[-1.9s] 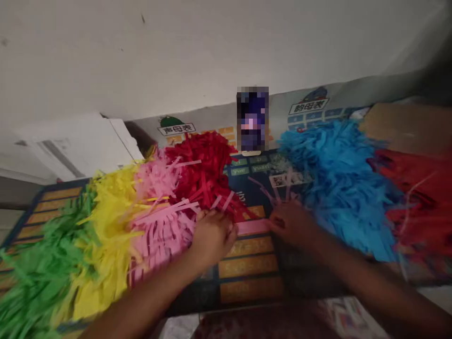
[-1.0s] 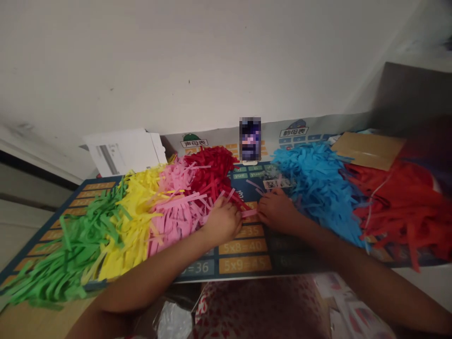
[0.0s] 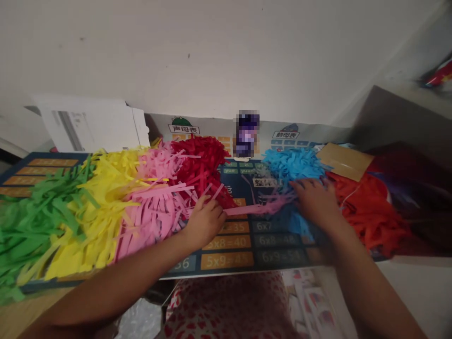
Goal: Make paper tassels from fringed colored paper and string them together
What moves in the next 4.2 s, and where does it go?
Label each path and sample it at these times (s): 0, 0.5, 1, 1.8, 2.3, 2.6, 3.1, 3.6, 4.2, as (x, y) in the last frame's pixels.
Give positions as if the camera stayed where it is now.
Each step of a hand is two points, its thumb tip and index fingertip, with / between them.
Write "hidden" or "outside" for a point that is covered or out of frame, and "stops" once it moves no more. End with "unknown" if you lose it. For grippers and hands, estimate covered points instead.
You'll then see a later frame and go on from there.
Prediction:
pink fringed paper tassel: (244, 210) (233, 210) stops
right hand: (297, 195)/(288, 184) (245, 218)/(239, 211) (248, 211)/(250, 212) (248, 211)/(253, 213) (249, 214)/(248, 215) (248, 209)/(251, 210) (239, 210)/(243, 210) (244, 210)/(244, 212) (246, 209)/(250, 211)

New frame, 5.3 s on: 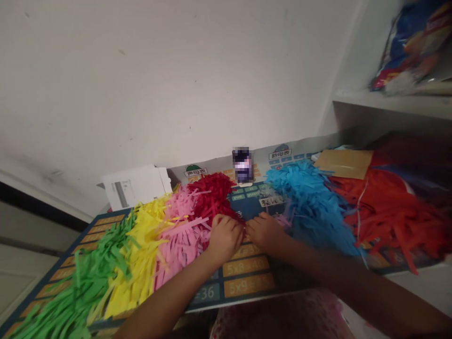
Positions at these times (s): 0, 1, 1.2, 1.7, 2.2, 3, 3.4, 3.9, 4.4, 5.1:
pink fringed paper tassel: (245, 229) (239, 254) (231, 244) (229, 256) (233, 258) (232, 255) (229, 259) stops
left hand: (241, 230)/(242, 231) (244, 232)/(245, 232) (235, 218)/(235, 226) (235, 220)/(240, 232) (239, 221)/(244, 230) (236, 217)/(241, 224) (237, 219)/(244, 226) (237, 219)/(243, 226) (240, 222)/(246, 230) (241, 224)/(247, 231)
right hand: (248, 231)/(251, 236) (241, 230)/(247, 231) (260, 196)/(260, 196) (271, 203)/(272, 203) (270, 203)/(270, 205) (244, 218)/(246, 222) stops

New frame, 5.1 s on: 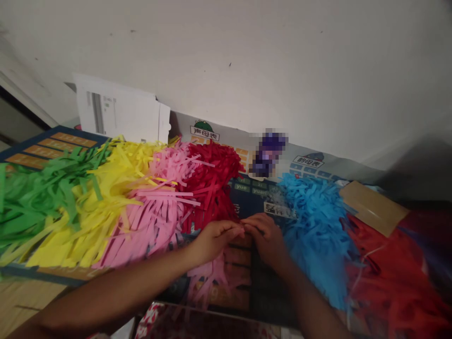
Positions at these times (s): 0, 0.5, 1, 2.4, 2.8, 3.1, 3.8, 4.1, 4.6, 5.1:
pink fringed paper tassel: (214, 265) (213, 268) (213, 269) (216, 267) (214, 268) (215, 265) (222, 258) (222, 258) (220, 260) (223, 265)
left hand: (242, 228)/(244, 237) (239, 227)/(242, 228) (240, 229)/(240, 232) (240, 236)/(239, 227) (241, 236)/(239, 232) (243, 238)/(240, 237) (244, 230)/(239, 226) (244, 231)/(239, 226) (244, 231)/(241, 228) (238, 231)/(239, 228)
right hand: (247, 222)/(241, 223) (244, 229)/(240, 222) (244, 230)/(245, 230) (240, 237)/(242, 233) (243, 234)/(244, 236) (241, 234)/(242, 240) (245, 230)/(242, 228) (244, 229)/(241, 228) stops

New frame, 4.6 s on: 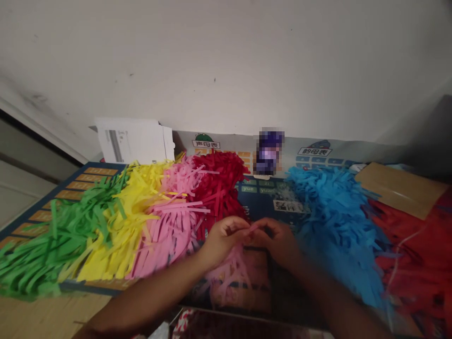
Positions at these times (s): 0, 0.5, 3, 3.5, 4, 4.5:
pink fringed paper tassel: (232, 262) (236, 266) (230, 308) (228, 318) stops
white string: (397, 251) (397, 251) (376, 224) (250, 260) (249, 263) (250, 278)
left hand: (251, 231)/(249, 229) (247, 232)/(248, 229) (237, 261)/(230, 251) (236, 271)/(229, 260) (237, 273)/(230, 263) (243, 289)/(232, 268)
right hand: (254, 228)/(250, 230) (251, 229)/(248, 231) (383, 229)/(381, 228) (263, 283)/(262, 273) (259, 289)/(257, 281) (245, 285)/(242, 278)

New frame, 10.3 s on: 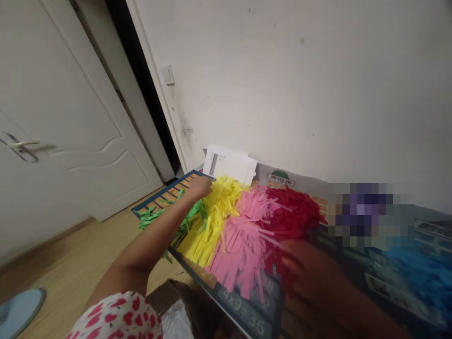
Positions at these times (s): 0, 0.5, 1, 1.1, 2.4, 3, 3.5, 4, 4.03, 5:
yellow fringed paper sheet: (222, 196) (221, 195) (220, 184) (219, 180) (335, 212) (367, 274) (369, 279) (299, 338) outside outside
left hand: (213, 189)/(213, 185) (210, 189)/(208, 187) (201, 172)/(207, 167) (199, 166)/(207, 159) (330, 150)/(350, 148) (338, 253)/(340, 251) unknown
right hand: (285, 257)/(277, 249) (245, 166)/(246, 168) unknown

